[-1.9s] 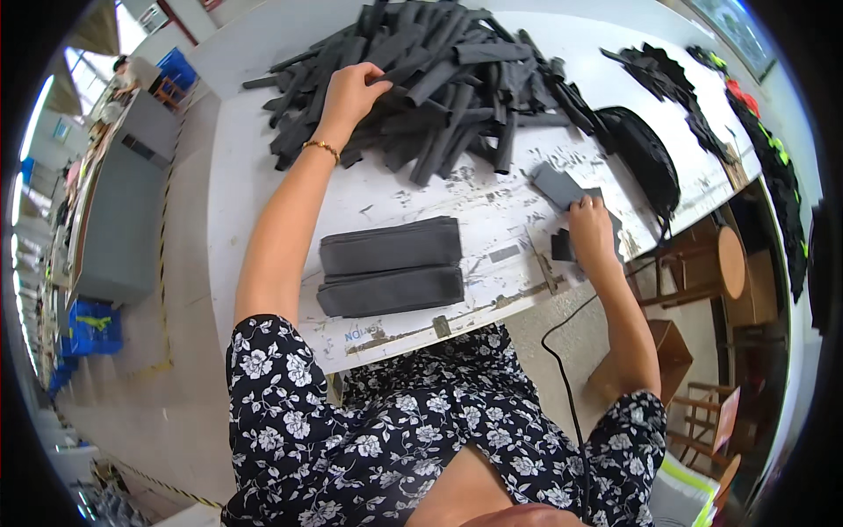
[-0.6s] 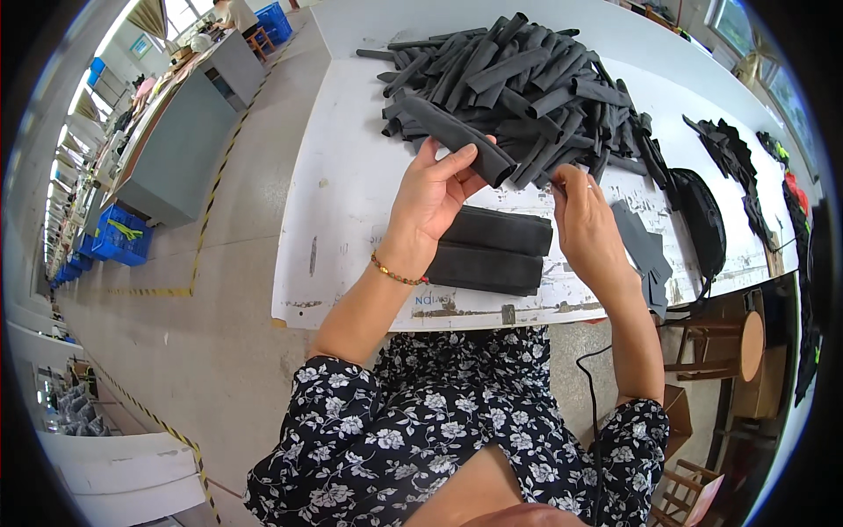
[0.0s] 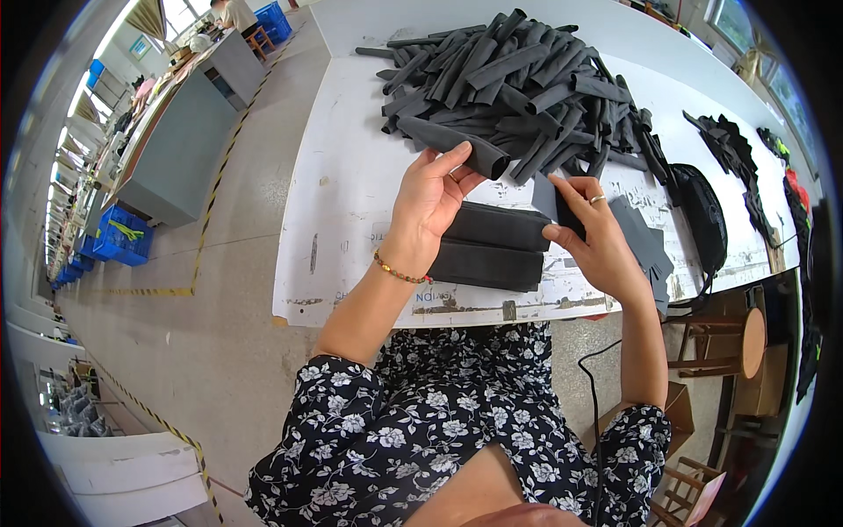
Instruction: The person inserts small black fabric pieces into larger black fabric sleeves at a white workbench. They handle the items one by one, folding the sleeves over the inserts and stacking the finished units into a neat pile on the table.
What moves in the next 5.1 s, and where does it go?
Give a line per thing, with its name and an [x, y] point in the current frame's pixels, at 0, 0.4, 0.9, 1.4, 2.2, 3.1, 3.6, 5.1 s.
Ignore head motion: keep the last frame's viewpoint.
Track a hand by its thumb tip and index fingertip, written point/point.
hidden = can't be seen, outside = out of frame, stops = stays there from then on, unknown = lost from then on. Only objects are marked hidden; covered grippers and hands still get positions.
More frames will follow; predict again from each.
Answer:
black fabric sleeve: [453, 145] [455, 145] [468, 151] [421, 137] [437, 170] [442, 202] [442, 204] [482, 209]
small dark fabric insert: [561, 207] [555, 208] [561, 197] [524, 205] [525, 211] hidden hidden hidden
left hand: [462, 143]/[466, 135] [466, 145]/[467, 135] [483, 156]/[479, 137] [510, 166]/[521, 140] [507, 178]/[536, 169] [482, 194]/[505, 178] [489, 200]/[512, 183] [414, 172]/[423, 171]
right hand: [546, 230]/[555, 180] [544, 228]/[552, 183] [546, 202]/[549, 177] [506, 212]/[531, 167] [527, 234]/[536, 213] [538, 244]/[546, 239] [538, 239]/[542, 235] [564, 203]/[565, 207]

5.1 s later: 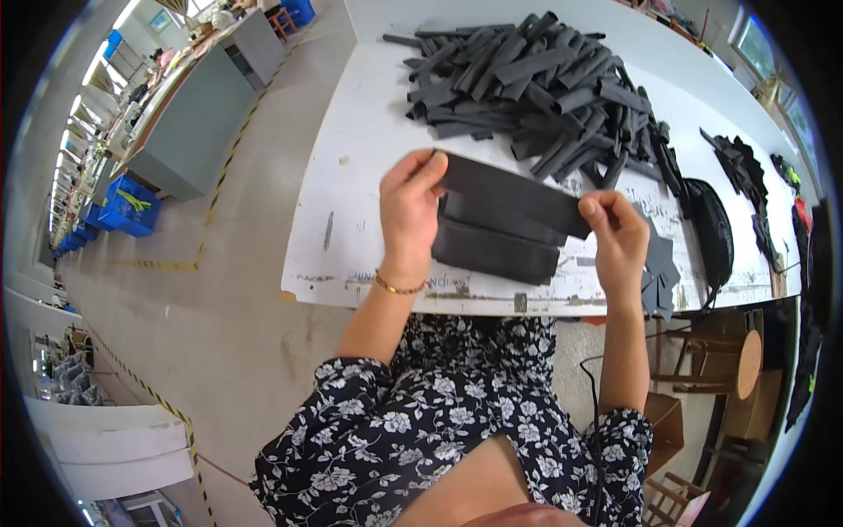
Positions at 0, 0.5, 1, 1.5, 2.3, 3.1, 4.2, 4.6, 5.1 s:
black fabric sleeve: [511, 195] [504, 212] [519, 216] stops
black fabric sleeve: hidden hidden [539, 114] [469, 101] [512, 129] [467, 124] [493, 133] [435, 131] [458, 139]
small dark fabric insert: hidden hidden [643, 233] [636, 224] [567, 168] [569, 191] [589, 187] [544, 192] [546, 198]
left hand: [442, 155]/[451, 155] [450, 164]/[438, 160] [545, 100]/[529, 115] [465, 84]/[474, 84] [497, 118]/[529, 124] [483, 111]/[489, 115] [525, 134]/[521, 129] [537, 146]/[559, 147] [528, 152]/[559, 151]
right hand: [586, 200]/[585, 204] [569, 217]/[579, 214] [670, 275]/[672, 274] [631, 245]/[632, 240] [557, 199]/[570, 187] [566, 216]/[574, 172] [572, 193]/[577, 162] [553, 222]/[563, 191] [541, 223]/[551, 203]

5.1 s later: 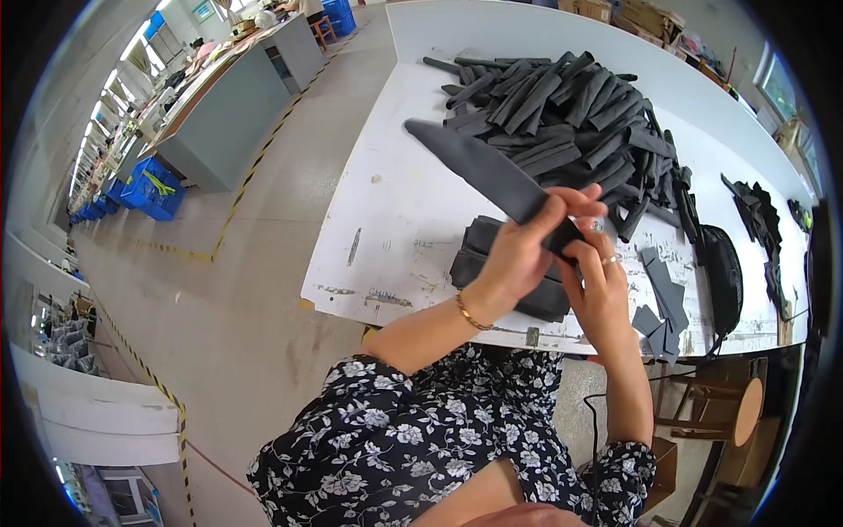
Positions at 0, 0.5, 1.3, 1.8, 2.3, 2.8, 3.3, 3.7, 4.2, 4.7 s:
black fabric sleeve: [490, 178] [503, 199] [501, 217] [509, 212] [523, 241] [524, 262] [511, 285] [516, 292] stops
stack of flat black sleeves: [501, 246] [501, 246] [501, 246] [501, 246] [501, 246] [501, 246] [501, 246] [501, 246] [527, 249] [512, 256]
left hand: [554, 197]/[583, 198] [519, 183]/[545, 173] [528, 216]/[554, 205] [507, 192]/[544, 170] [477, 206]/[485, 202] [474, 224]/[472, 233] [477, 250]/[471, 225] [516, 257]/[525, 231] [510, 278]/[524, 248] [506, 324]/[519, 298]
right hand: [559, 264]/[570, 247] [573, 266]/[581, 259] [560, 270]/[568, 264] [588, 248]/[587, 250] [581, 259]/[593, 259] [579, 263]/[584, 265] [553, 279]/[566, 269] [521, 278]/[545, 239] [528, 247]/[537, 228] [526, 264]/[534, 255]

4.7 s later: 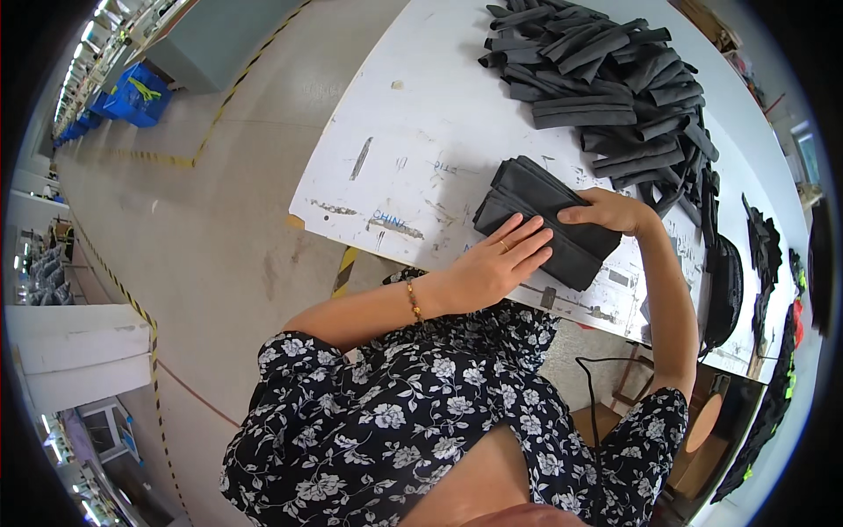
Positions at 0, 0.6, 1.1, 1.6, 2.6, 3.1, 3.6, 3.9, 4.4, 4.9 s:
stack of flat black sleeves: [558, 207] [550, 229] [541, 225] [536, 251] [602, 200] [567, 200] [571, 197] [578, 185] [564, 184] [560, 183]
stack of flat black sleeves: [537, 245] [526, 242] [545, 246] [530, 272] [565, 211] [537, 237] [538, 243] [538, 245] [531, 250] [531, 249]
left hand: [524, 276]/[546, 252] [521, 259]/[542, 243] [567, 212]/[555, 178] [501, 270]/[528, 217] [538, 211]/[581, 131] [504, 234]/[547, 159] [501, 228]/[544, 153] [511, 230]/[550, 199] [520, 246]/[549, 204] [530, 260]/[558, 234]
right hand: [560, 216]/[562, 206] [587, 254]/[570, 220] [569, 243]/[568, 224] [531, 291]/[557, 213] [575, 232]/[605, 146] [541, 167]/[582, 116] [536, 163]/[545, 143] [552, 170]/[557, 148] [553, 174]/[566, 152] [553, 199]/[566, 154]

